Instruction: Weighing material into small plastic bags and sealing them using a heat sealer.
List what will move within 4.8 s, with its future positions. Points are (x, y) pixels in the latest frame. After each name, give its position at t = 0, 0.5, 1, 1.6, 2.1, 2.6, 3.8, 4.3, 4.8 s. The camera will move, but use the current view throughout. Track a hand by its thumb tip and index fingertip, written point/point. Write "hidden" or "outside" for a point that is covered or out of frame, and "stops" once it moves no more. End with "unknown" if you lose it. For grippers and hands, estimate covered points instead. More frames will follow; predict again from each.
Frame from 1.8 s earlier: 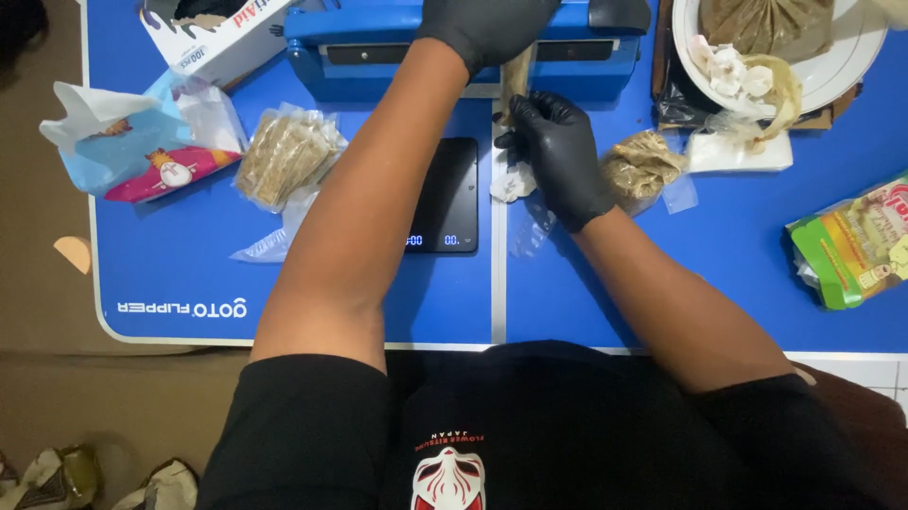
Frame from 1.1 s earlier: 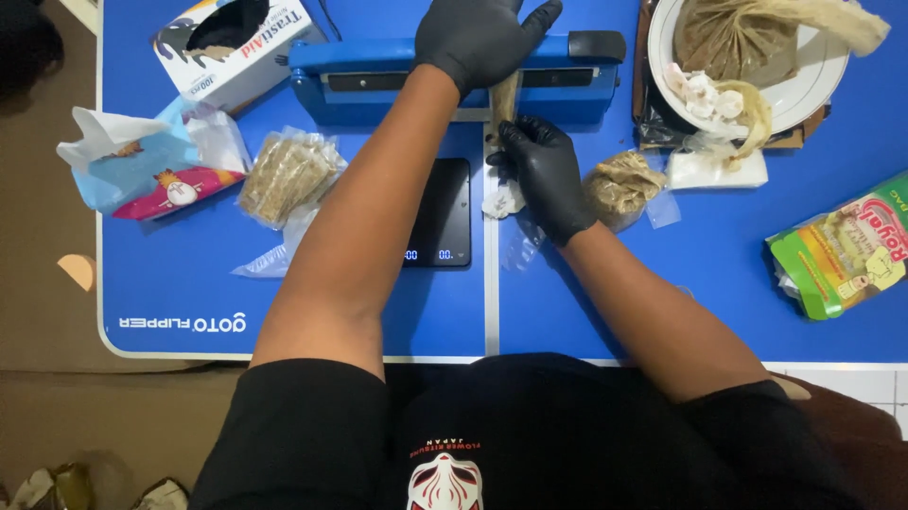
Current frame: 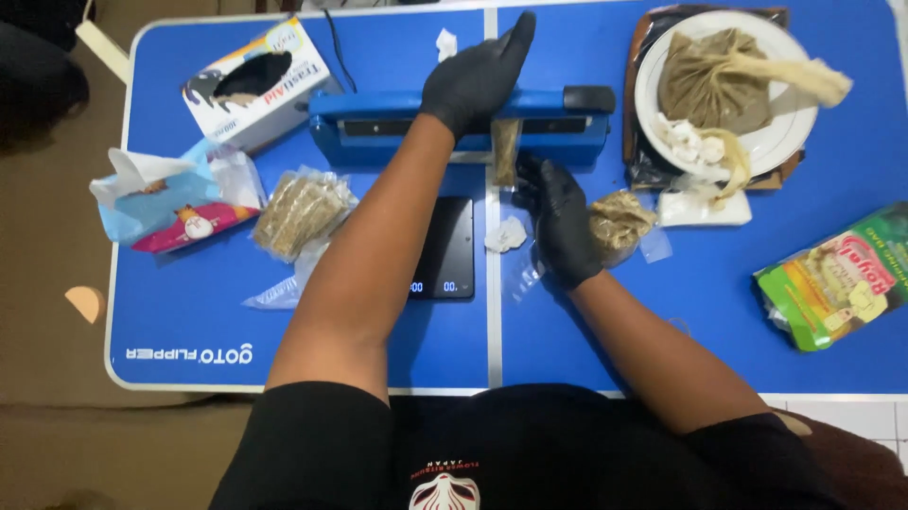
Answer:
small sachet of brown powder: (505, 153) (505, 153) (505, 153) (505, 153) (504, 151) (505, 171) (463, 268) (461, 269) (327, 230)
left hand: (527, 29)/(530, 32) (541, 22)/(516, 39) (544, 32)/(516, 49) (542, 30)/(513, 44) (546, 39)/(510, 46) (459, 24)/outside (459, 248)/(462, 241) (446, 246)/(451, 240) (317, 221)/(326, 207)
right hand: (549, 160)/(518, 152) (532, 163)/(524, 164) (515, 170)/(513, 172) (513, 174)/(511, 175) (486, 166)/(494, 164) (500, 200)/(488, 207) (448, 291)/(451, 289) (457, 295)/(455, 287) (473, 299)/(460, 281)

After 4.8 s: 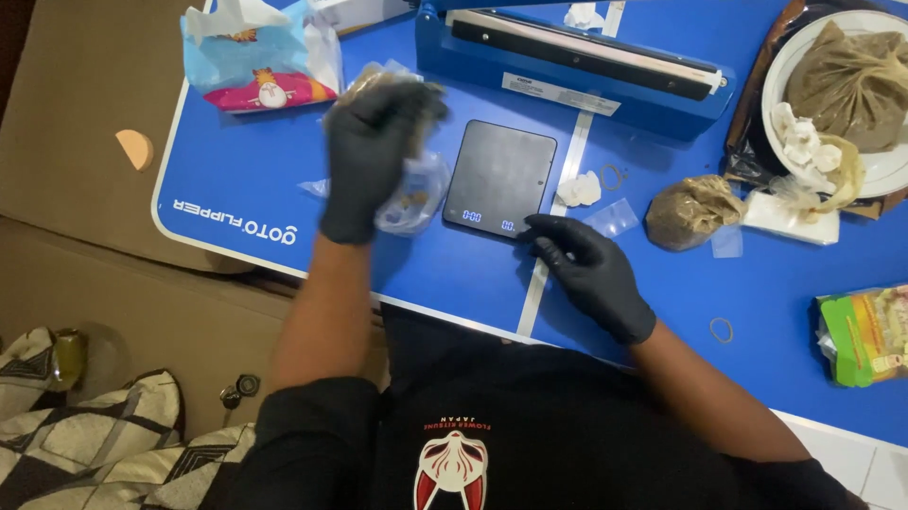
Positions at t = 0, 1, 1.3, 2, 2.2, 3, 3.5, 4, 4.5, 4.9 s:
small crumpled white tissue: (579, 188) (579, 176) (573, 193) (552, 236) (546, 232) (530, 190) (575, 213) (591, 258) (660, 218) hidden
left hand: (422, 109)/(436, 96) (500, 131)/(492, 88) (565, 219)/(554, 211) (555, 247)/(551, 232) (541, 245)/(549, 228) (547, 268)/(549, 235) (580, 259)/(579, 205) (582, 274)/(574, 277) (620, 266)/(609, 246) (597, 250)/(594, 236)
right hand: (542, 239)/(532, 219) (578, 191)/(575, 179) (564, 189)/(569, 179) (557, 216)/(564, 208) (543, 232)/(540, 211) (542, 197)/(532, 187) (579, 208)/(577, 201) (592, 253)/(589, 246) (672, 230)/(671, 224) (837, 144)/(825, 147)

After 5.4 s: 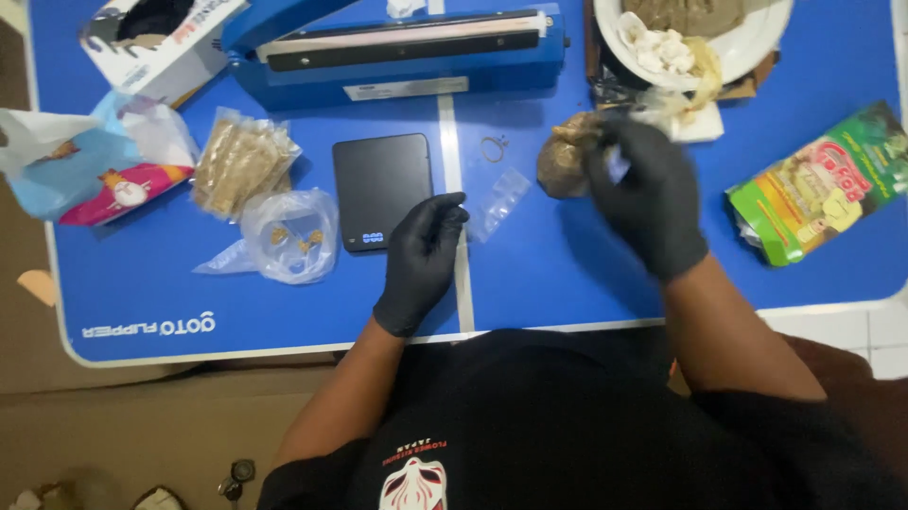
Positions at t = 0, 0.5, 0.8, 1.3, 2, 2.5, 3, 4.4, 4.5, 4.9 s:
large white tissue sheet: hidden hidden hidden hidden outside (444, 175) (437, 183) (499, 204) (501, 202) (525, 216)
small empty clear plastic bag: (499, 204) (499, 204) (502, 197) (489, 213) (480, 215) hidden hidden hidden hidden (492, 208)
left hand: (458, 212)/(465, 197) (419, 207)/(485, 208) (388, 205)/(478, 190) (367, 198)/(367, 195) outside (509, 270)/(500, 199) (472, 201)/(500, 248) (487, 212)/(479, 175) (479, 200)/(476, 168) (491, 206)/(483, 192)
right hand: (587, 144)/(592, 124) (505, 223)/(500, 212) (500, 215)/(502, 185) (490, 227)/(480, 190) (476, 242)/(468, 196) (488, 207)/(494, 182) (470, 248)/(458, 219) (473, 206)/(484, 223) (474, 214)/(487, 217) (534, 202)/(535, 195)

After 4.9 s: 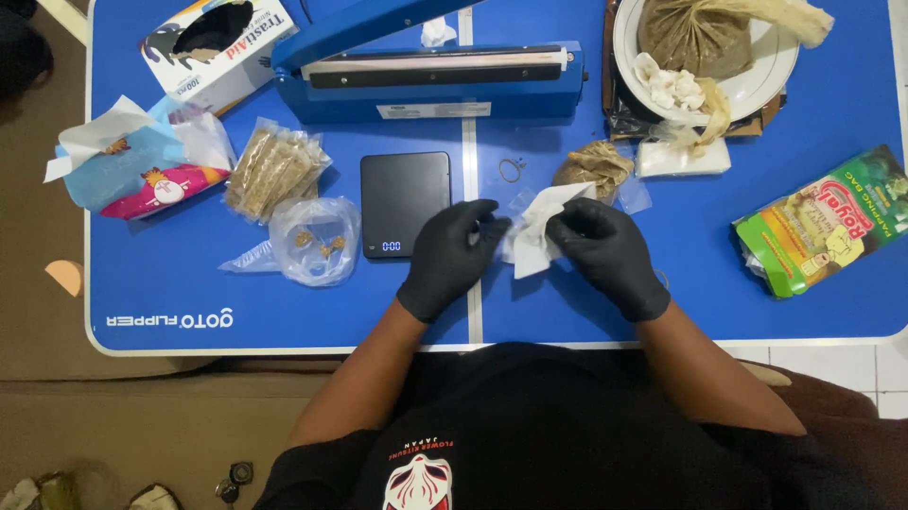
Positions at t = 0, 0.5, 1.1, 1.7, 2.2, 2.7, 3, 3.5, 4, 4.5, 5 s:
large white tissue sheet: (541, 229) (565, 243) (538, 258) (542, 286) stops
small empty clear plastic bag: (516, 213) (516, 213) (516, 213) (553, 210) (516, 203) (530, 213) stops
left hand: (510, 217)/(502, 205) (529, 245)/(517, 201) (493, 240)/(494, 191) (512, 228)/(515, 199) (532, 242)/(521, 199) (543, 249)/(534, 210) (547, 252)/(537, 216) (547, 254)/(536, 214) (531, 245)/(533, 216) (511, 232)/(523, 215) (520, 238)/(534, 217)
right hand: (550, 217)/(551, 211) (607, 229)/(615, 252) (548, 286)/(552, 267) (555, 225)/(561, 205) (518, 203)/(515, 205) (531, 213)/(530, 213) (532, 216)/(528, 214) (532, 219)/(529, 212) (540, 219)/(532, 215) stops

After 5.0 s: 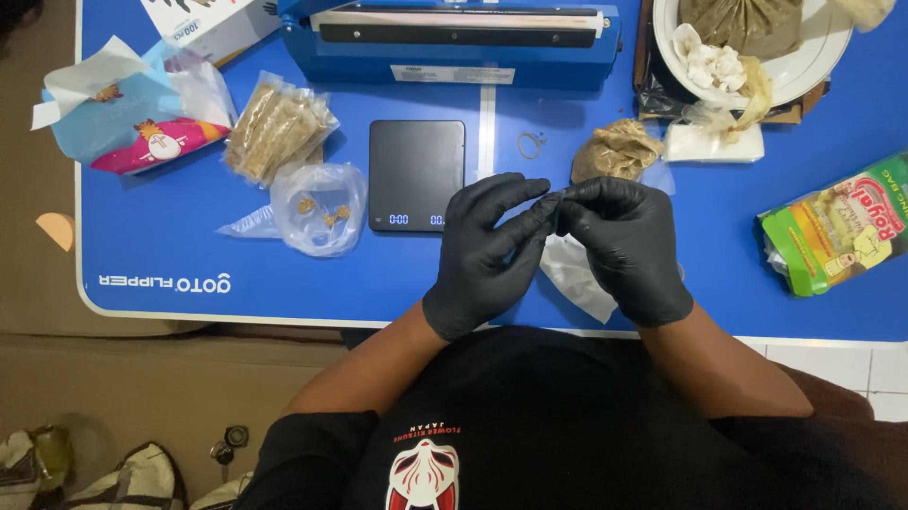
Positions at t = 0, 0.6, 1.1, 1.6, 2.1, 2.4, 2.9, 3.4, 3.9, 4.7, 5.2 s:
small empty clear plastic bag: (558, 200) (554, 199) (554, 195) (542, 176) (549, 183) (548, 184) (552, 182) (553, 182) (545, 174) (557, 183) (554, 172)
left hand: (543, 221)/(562, 200) (541, 221)/(559, 199) (539, 221)/(556, 197) (537, 208)/(543, 198) (544, 220)/(563, 201) (546, 218)/(559, 203) (548, 222)/(562, 207) (550, 226)/(564, 210) (535, 208)/(538, 199) stops
right hand: (561, 203)/(555, 201) (558, 202)/(554, 200) (560, 198)/(557, 195) (547, 204)/(551, 192) (556, 198)/(558, 192) (555, 200)/(556, 196) (558, 199)/(560, 195) (556, 198)/(561, 197) (546, 207)/(549, 200) stops

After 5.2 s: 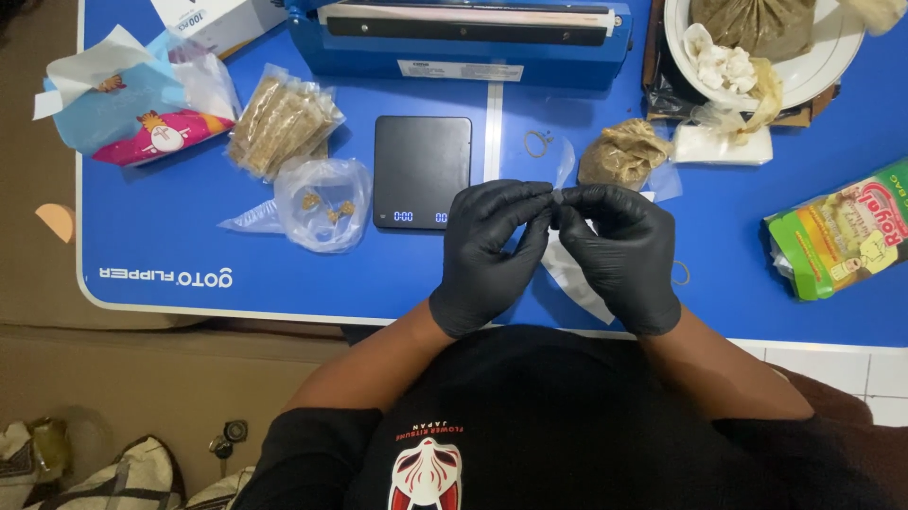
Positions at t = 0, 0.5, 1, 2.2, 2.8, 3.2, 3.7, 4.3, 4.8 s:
small empty clear plastic bag: (563, 170) (563, 171) (576, 174) (570, 200) stops
left hand: (548, 209)/(554, 202) (544, 210)/(553, 204) (550, 219)/(568, 214) (550, 218)/(573, 198) (555, 233)/(578, 188) (558, 230)/(579, 185) (560, 231)/(574, 178) stops

